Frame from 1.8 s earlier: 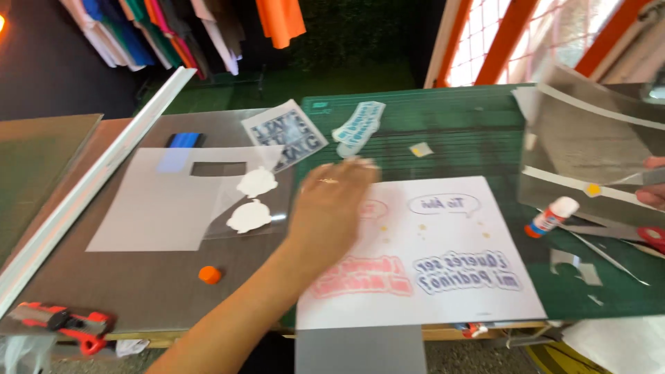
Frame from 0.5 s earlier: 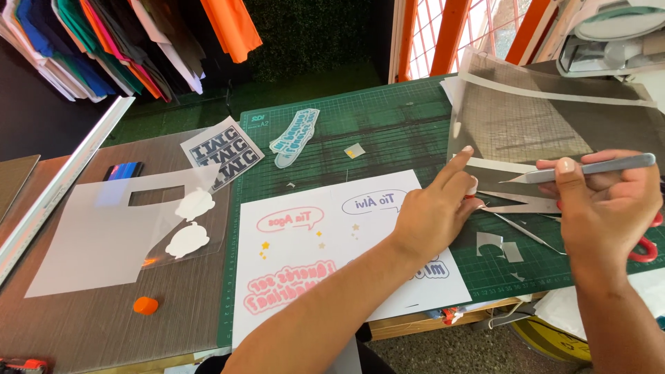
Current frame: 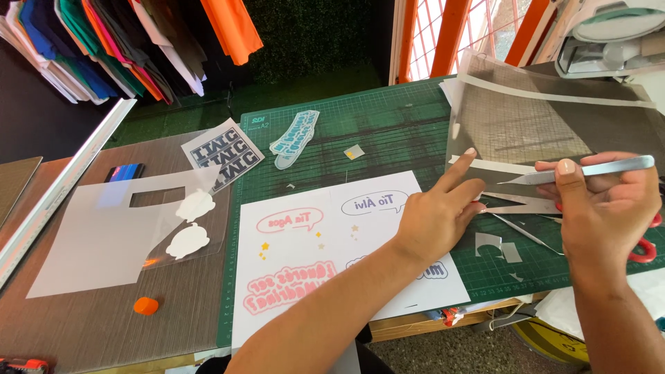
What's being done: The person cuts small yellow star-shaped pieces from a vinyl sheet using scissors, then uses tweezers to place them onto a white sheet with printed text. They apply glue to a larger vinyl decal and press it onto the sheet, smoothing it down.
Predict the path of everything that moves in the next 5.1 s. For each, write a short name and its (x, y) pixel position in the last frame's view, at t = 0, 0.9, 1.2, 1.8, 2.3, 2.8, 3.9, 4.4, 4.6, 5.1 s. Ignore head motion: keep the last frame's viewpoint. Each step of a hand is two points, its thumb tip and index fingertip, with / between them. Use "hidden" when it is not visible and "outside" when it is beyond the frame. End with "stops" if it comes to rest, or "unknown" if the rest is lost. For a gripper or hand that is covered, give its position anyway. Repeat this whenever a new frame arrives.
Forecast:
metal tweezers: (584, 171) (560, 171) (559, 171) (572, 167) (494, 189) (375, 227) (371, 236) (371, 236) (370, 236) hidden
small yellow star piece: hidden hidden (479, 187) (489, 185) (445, 204) (337, 241) (335, 246) (334, 247) stops
left hand: (479, 202)/(475, 198) (478, 205)/(475, 195) (480, 211)/(466, 165) (481, 210)/(465, 161) (355, 182)/(352, 151) (294, 237)/(305, 227) (299, 262)/(309, 254) (300, 262)/(312, 251) (302, 269)/(321, 246) (281, 250)/(303, 221)
right hand: (565, 157)/(589, 162) (549, 158)/(561, 163) (544, 157)/(557, 164) (551, 156)/(576, 159) (522, 178)/(515, 172) (361, 220)/(378, 226) (359, 226)/(376, 238) (358, 227)/(375, 239) (358, 227)/(374, 239) (359, 239)/(334, 231)

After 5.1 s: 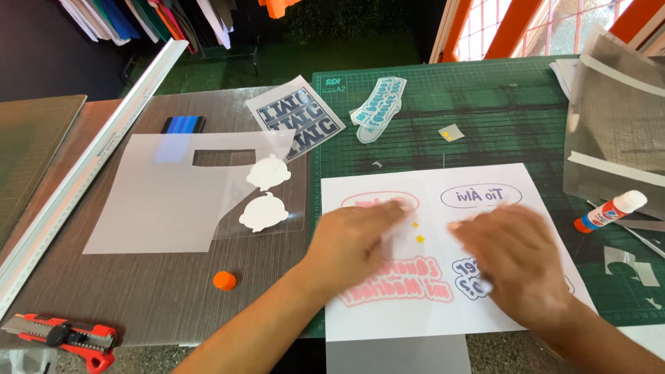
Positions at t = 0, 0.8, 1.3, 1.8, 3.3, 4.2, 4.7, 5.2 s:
metal tweezers: hidden hidden hidden (476, 185) (470, 192) (469, 196) (466, 171) hidden
small yellow star piece: (420, 239) (420, 239) (420, 239) (420, 239) (424, 236) (397, 231) (48, 122) (36, 164)
translucent sheet with pink lettering: (393, 280) (393, 280) (393, 280) (395, 279) (398, 277) (332, 255) outside outside
left hand: (374, 240)/(404, 210) (315, 203)/(339, 176) (331, 208)/(341, 182) (334, 210)/(343, 187) (348, 242)/(351, 223) (254, 203)/(252, 189) outside outside
right hand: (483, 242)/(452, 228) (458, 260)/(429, 248) (476, 209)/(456, 200) (444, 178)/(433, 175) (445, 143)/(432, 183) (444, 133)/(420, 190) (412, 146)/(409, 158) (192, 164)/(212, 141)

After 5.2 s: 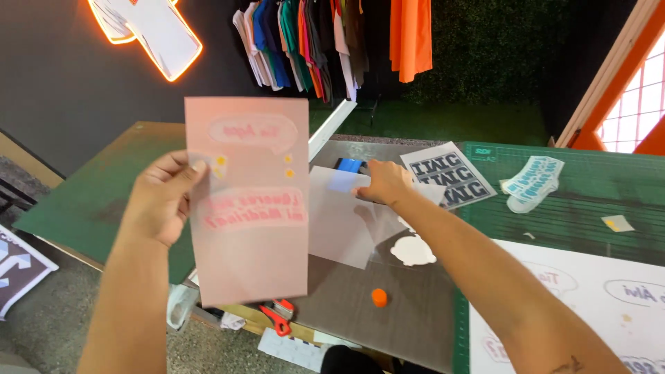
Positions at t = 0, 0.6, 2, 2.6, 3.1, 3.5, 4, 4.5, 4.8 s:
metal tweezers: hidden hidden (506, 76) outside hidden hidden hidden hidden hidden
small yellow star piece: (289, 173) (294, 195) hidden hidden (315, 213) stops
translucent sheet with pink lettering: (250, 199) (260, 224) (286, 249) stops
frosted sheet with rectangular cutout: (343, 216) (336, 218) (363, 83) (525, 208) (501, 126) (506, 191) hidden outside outside
clear film with two white shapes: (412, 237) (412, 237) (391, 172) (395, 179) (400, 186) (371, 210) (372, 199) (367, 177) (361, 182)
left hand: (203, 166)/(202, 157) (231, 189)/(232, 183) (363, 205)/(326, 163) (362, 157)/(378, 162) (368, 158)/(379, 168) (353, 172)/(357, 188) (387, 145)/(344, 163) (360, 158)/(351, 159) (349, 164)/(331, 153)
right hand: (357, 193)/(374, 178) (349, 194)/(363, 171) (464, 62)/(471, 65) (645, 55)/(657, 70) outside (509, 142)/(526, 34) (660, 237)/(578, 202) outside outside

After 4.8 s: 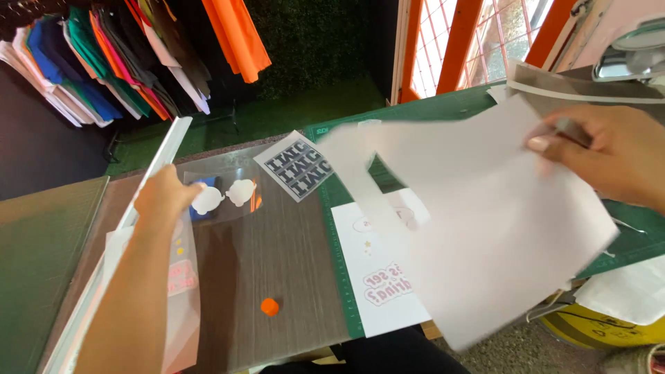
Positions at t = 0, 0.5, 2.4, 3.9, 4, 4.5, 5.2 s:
metal tweezers: hidden (422, 176) hidden (521, 216) stops
glue stick: (560, 194) (560, 194) (560, 194) (560, 194) (560, 194) (567, 192) (435, 254)
frosted sheet with rectangular cutout: (483, 213) (472, 239) (412, 249) (388, 246) (370, 229) (338, 210) (348, 209)
white paper with printed text: (384, 265) (384, 265) (407, 249) (371, 252) stops
left hand: (201, 183)/(176, 178) (449, 309)/(439, 258) (377, 347)/(352, 260) (368, 290)/(379, 255) (363, 275)/(364, 247) (340, 259)/(346, 241) (342, 258)/(342, 245)
right hand: (530, 140)/(527, 146) (422, 188)/(422, 193) (479, 268)/(483, 271) unknown

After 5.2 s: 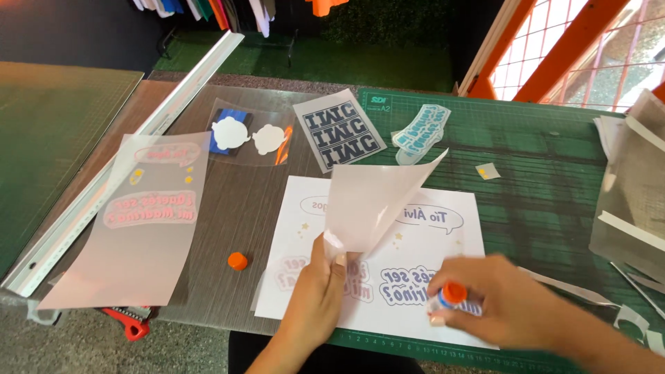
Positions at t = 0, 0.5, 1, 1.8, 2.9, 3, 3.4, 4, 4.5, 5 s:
glue stick: (448, 298) (416, 265) (569, 171) (583, 211) stops
frosted sheet with rectangular cutout: (369, 206) (379, 208) (384, 204) (399, 255) (384, 251) (384, 252) (384, 253) (382, 252) (383, 249) (376, 255)
left hand: (341, 258)/(347, 241) (346, 265)/(350, 239) (349, 276)/(349, 235) (372, 301)/(398, 274) (416, 341)/(392, 276) (417, 340)/(393, 274) (421, 340)/(389, 281) (409, 337)/(387, 281) (329, 277)/(331, 255) (362, 295)/(359, 247)
right hand: (429, 318)/(431, 302) (402, 278)/(410, 266) (557, 181)/(585, 168) (564, 224)/(640, 190) (481, 302)/(481, 275) (481, 303)/(482, 274) (474, 302)/(482, 277) (471, 306)/(480, 284) (494, 279)/(497, 253) (402, 268)/(414, 226)

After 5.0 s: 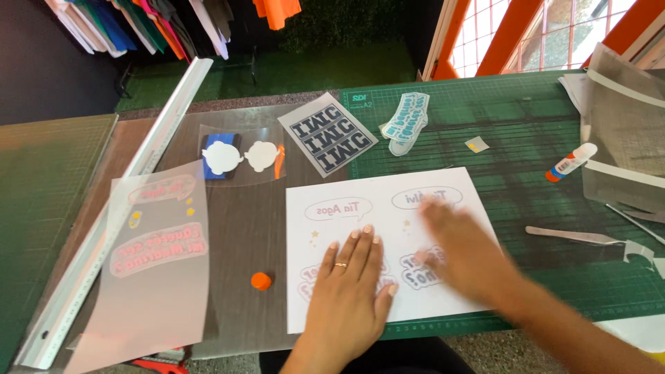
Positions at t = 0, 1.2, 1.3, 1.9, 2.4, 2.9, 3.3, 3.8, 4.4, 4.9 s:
red-handled scissors: hidden outside outside outside outside outside outside outside (655, 333) outside
vinyl scrap with several yellow stars: hidden hidden hidden (657, 269) outside outside (655, 281) (661, 283) outside outside
left hand: (393, 285)/(379, 239) outside (531, 372)/outside (640, 266)/(642, 270) outside outside/(663, 287) (648, 281)/(643, 289) (652, 286)/(650, 292) (643, 269)/(658, 248) outside/(664, 272)
right hand: (421, 252)/(422, 209) outside/(551, 360) outside/(581, 349) outside outside outside/(616, 318) outside/(624, 315) outside/(623, 328) (627, 354)/(581, 332) (645, 351)/(594, 323)

